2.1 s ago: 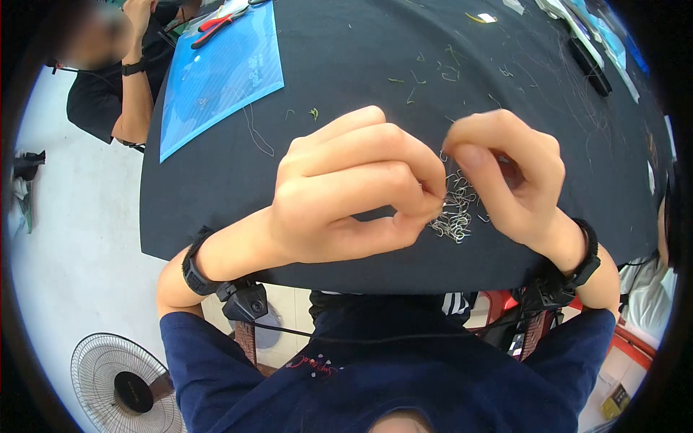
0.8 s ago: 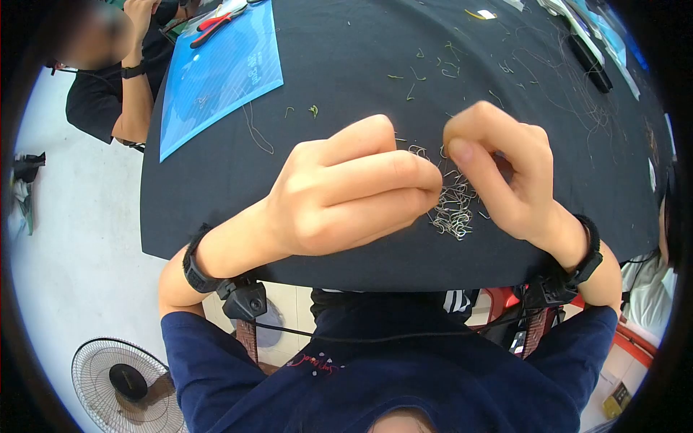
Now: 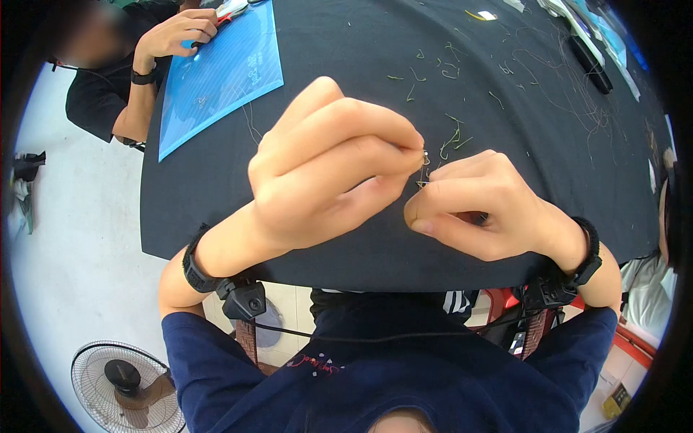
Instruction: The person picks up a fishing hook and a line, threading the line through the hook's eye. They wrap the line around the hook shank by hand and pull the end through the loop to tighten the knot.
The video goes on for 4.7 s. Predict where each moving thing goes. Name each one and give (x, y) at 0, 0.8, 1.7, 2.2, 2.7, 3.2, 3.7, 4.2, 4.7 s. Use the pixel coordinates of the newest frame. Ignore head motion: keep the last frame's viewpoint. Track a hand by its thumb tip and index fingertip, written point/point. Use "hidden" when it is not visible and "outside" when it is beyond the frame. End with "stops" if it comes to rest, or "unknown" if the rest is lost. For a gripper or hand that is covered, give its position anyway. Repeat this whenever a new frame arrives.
small metal fishing hook: (426, 157) (443, 214) (426, 165) (416, 141) (421, 149) (425, 157) (420, 144) (423, 158) hidden
thin dark fishing line: (421, 175) hidden hidden (410, 179) (437, 168) (416, 180) (416, 177) (420, 182) (445, 178)
left hand: (388, 161)/(405, 154) (403, 199)/(411, 210) (394, 216)/(415, 216) (389, 152)/(398, 145) (403, 203)/(416, 193) (399, 162)/(400, 164) (389, 147)/(401, 139) (390, 163)/(393, 153) (399, 209)/(419, 202)
right hand: (425, 223)/(430, 222) (423, 218)/(413, 214) (460, 180)/(455, 192) (419, 223)/(421, 225) (449, 147)/(448, 154) (420, 213)/(414, 216) (431, 229)/(432, 231) (440, 235)/(439, 236) (469, 157)/(461, 175)

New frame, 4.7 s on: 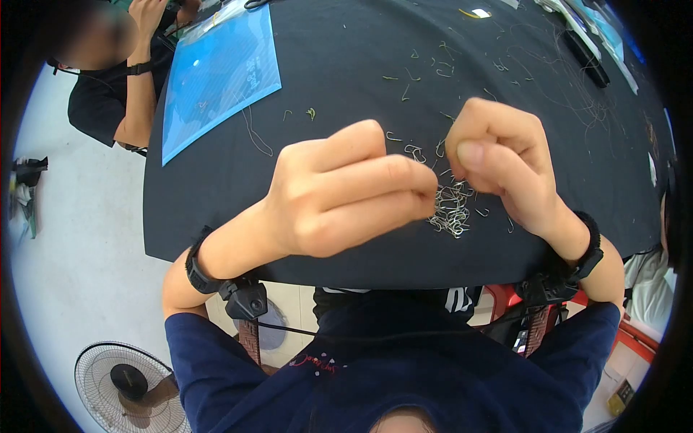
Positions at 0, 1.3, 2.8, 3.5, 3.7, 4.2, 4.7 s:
small metal fishing hook: hidden hidden (423, 160) (440, 218) (437, 208) (428, 172) (426, 167)
thin dark fishing line: (444, 173) hidden (419, 175) (425, 174) (426, 174) (431, 174) (439, 159)
left hand: (401, 205)/(419, 197) (384, 193)/(395, 179) (391, 163)/(393, 156) (409, 213)/(421, 207) (409, 207)/(415, 197) (403, 179)/(401, 165) (395, 171)/(398, 161)
right hand: (466, 152)/(459, 170) (434, 220)/(434, 228) (431, 214)/(432, 218) (430, 150)/(433, 160) (420, 189)/(417, 192) (427, 154)/(430, 165) (477, 125)/(454, 134)

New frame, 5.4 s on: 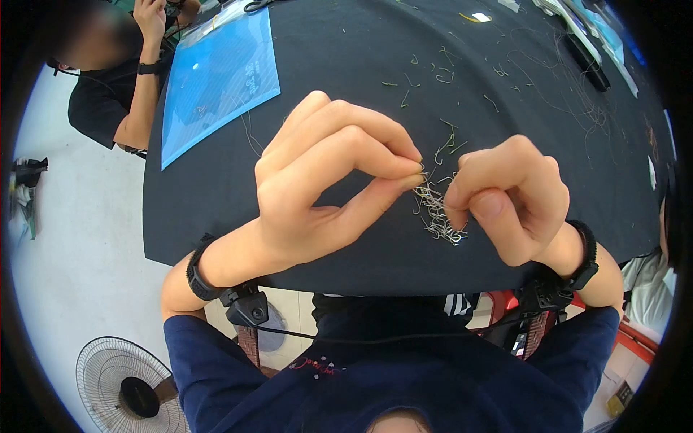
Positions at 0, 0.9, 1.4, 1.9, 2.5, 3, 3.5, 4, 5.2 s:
small metal fishing hook: (423, 173) (420, 170) (430, 189) (425, 184) (422, 181) (420, 178) (417, 166) hidden (413, 157)
thin dark fishing line: (435, 186) (428, 206) (442, 202) (446, 195) (443, 196) (438, 195) (436, 192) hidden (398, 225)
left hand: (395, 173)/(401, 166) (392, 173)/(395, 170) (401, 191)/(405, 183) (396, 192)/(398, 187) (393, 199)/(400, 181) (391, 197)/(399, 174) (392, 180)/(395, 170) (405, 198)/(413, 181) (379, 153)/(386, 142)
right hand: (472, 193)/(459, 184) (443, 264)/(443, 255) (471, 218)/(458, 219) (517, 231)/(482, 188) (510, 219)/(473, 189) (500, 209)/(465, 194) (497, 209)/(466, 196) (456, 171)/(429, 153) (421, 203)/(428, 197)

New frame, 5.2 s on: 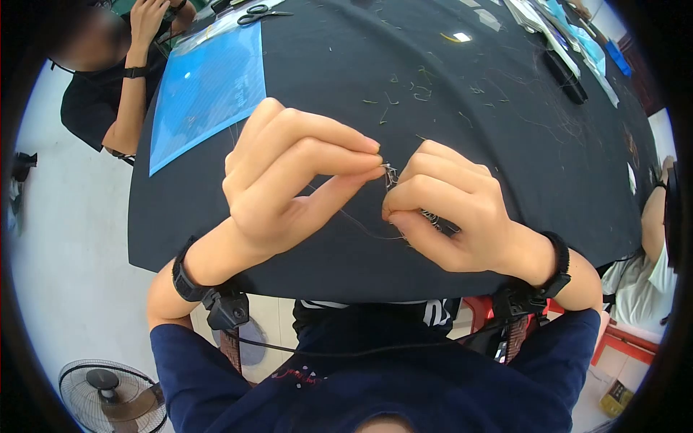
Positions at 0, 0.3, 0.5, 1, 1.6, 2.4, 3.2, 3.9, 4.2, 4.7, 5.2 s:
small metal fishing hook: (388, 170) (391, 173) (391, 173) (399, 186) (402, 207) (393, 177) (397, 183) (403, 212) (389, 171) (305, 79) (256, 46)
thin dark fishing line: (374, 233) (373, 234) (372, 236) (377, 235) (389, 226) (366, 247) (379, 246) (379, 237) (368, 217) (351, 97) (327, 71)
left hand: (357, 167)/(362, 157) (361, 175)/(367, 161) (364, 179)/(369, 161) (358, 192)/(369, 176) (377, 212)/(383, 192) (368, 185)/(370, 167) (362, 197)/(372, 177) (382, 216)/(385, 199) (373, 177)/(367, 168) (285, 74)/(310, 89) (235, 48)/(259, 50)
right hand: (396, 213)/(401, 207) (403, 217)/(404, 214) (408, 215)/(400, 214) (411, 210)/(409, 212) (396, 190)/(396, 185) (383, 216)/(383, 212) (413, 213)/(412, 222) (388, 203)/(386, 203) (393, 179)/(383, 186) (429, 122)/(395, 136) (455, 100)/(427, 111)

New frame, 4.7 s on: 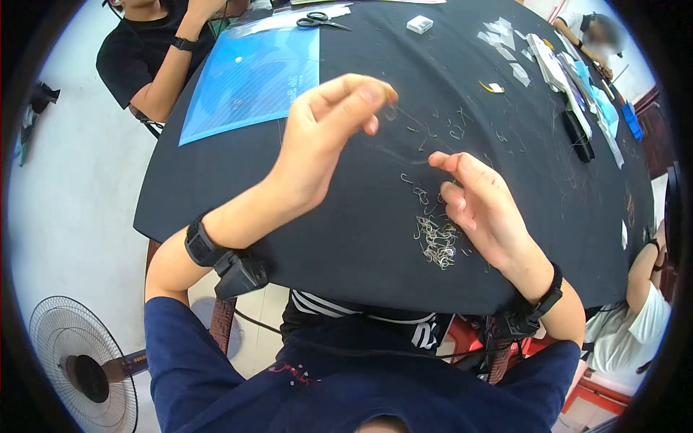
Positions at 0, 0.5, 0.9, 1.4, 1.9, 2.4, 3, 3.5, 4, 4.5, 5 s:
small metal fishing hook: (390, 100) (340, 55) (345, 60) (364, 72) (369, 71) (375, 80) (402, 125) (430, 252) (426, 179) (422, 157) (416, 153)
thin dark fishing line: (417, 124) (398, 97) (406, 98) (419, 111) (423, 114) (433, 120) (460, 137) (470, 190) (459, 137) (448, 178) (442, 160)
left hand: (379, 91)/(388, 108) (323, 51)/(339, 59) (332, 53)/(346, 57) (345, 64)/(375, 71) (354, 73)/(377, 73) (358, 74)/(380, 85) (397, 121)/(403, 128) (431, 249)/(425, 247) (421, 175)/(422, 178) (422, 146)/(413, 160) (420, 144)/(414, 153)
right hand: (469, 158)/(438, 164) (491, 145)/(468, 150) (493, 140)/(480, 161) (477, 149)/(488, 170) (477, 149)/(489, 170) (481, 146)/(492, 169) (500, 135)/(496, 156) (502, 132)/(495, 138) (529, 186)/(528, 177) (583, 330)/(581, 347) (619, 296)/(621, 271)

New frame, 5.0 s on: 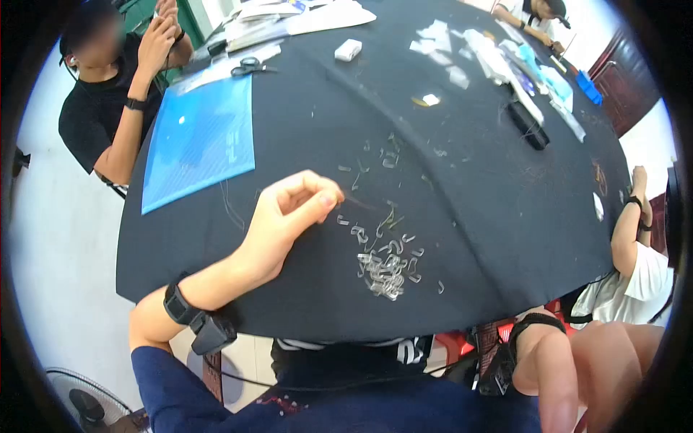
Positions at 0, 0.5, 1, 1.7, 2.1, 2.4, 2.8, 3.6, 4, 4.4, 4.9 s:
small metal fishing hook: (337, 202) (346, 208) (347, 221) (350, 230) (366, 287) (367, 328) (341, 202) (350, 216) (354, 219) (364, 221) (419, 174)
thin dark fishing line: (364, 204) (360, 207) (361, 206) (363, 205) (373, 230) (383, 237) (349, 168) (339, 184) (346, 195) (354, 199) (368, 175)
left hand: (337, 194)/(336, 201) (340, 206)/(339, 210) (342, 223)/(339, 216) (344, 230)/(341, 227) (360, 286)/(356, 283) (361, 325)/(358, 320) (333, 202)/(332, 205) (341, 216)/(340, 211) (341, 219)/(339, 217) (345, 221)/(341, 222) (323, 178)/(316, 187)
right hand: (541, 343)/(544, 315) (399, 191)/(386, 174) (351, 237)/(345, 240) (383, 190)/(381, 195) (376, 203)/(377, 203) (394, 174)/(386, 157) (374, 219)/(374, 210) (356, 227)/(355, 219) (366, 221)/(369, 215) (380, 221)/(390, 215) (424, 174)/(428, 171)

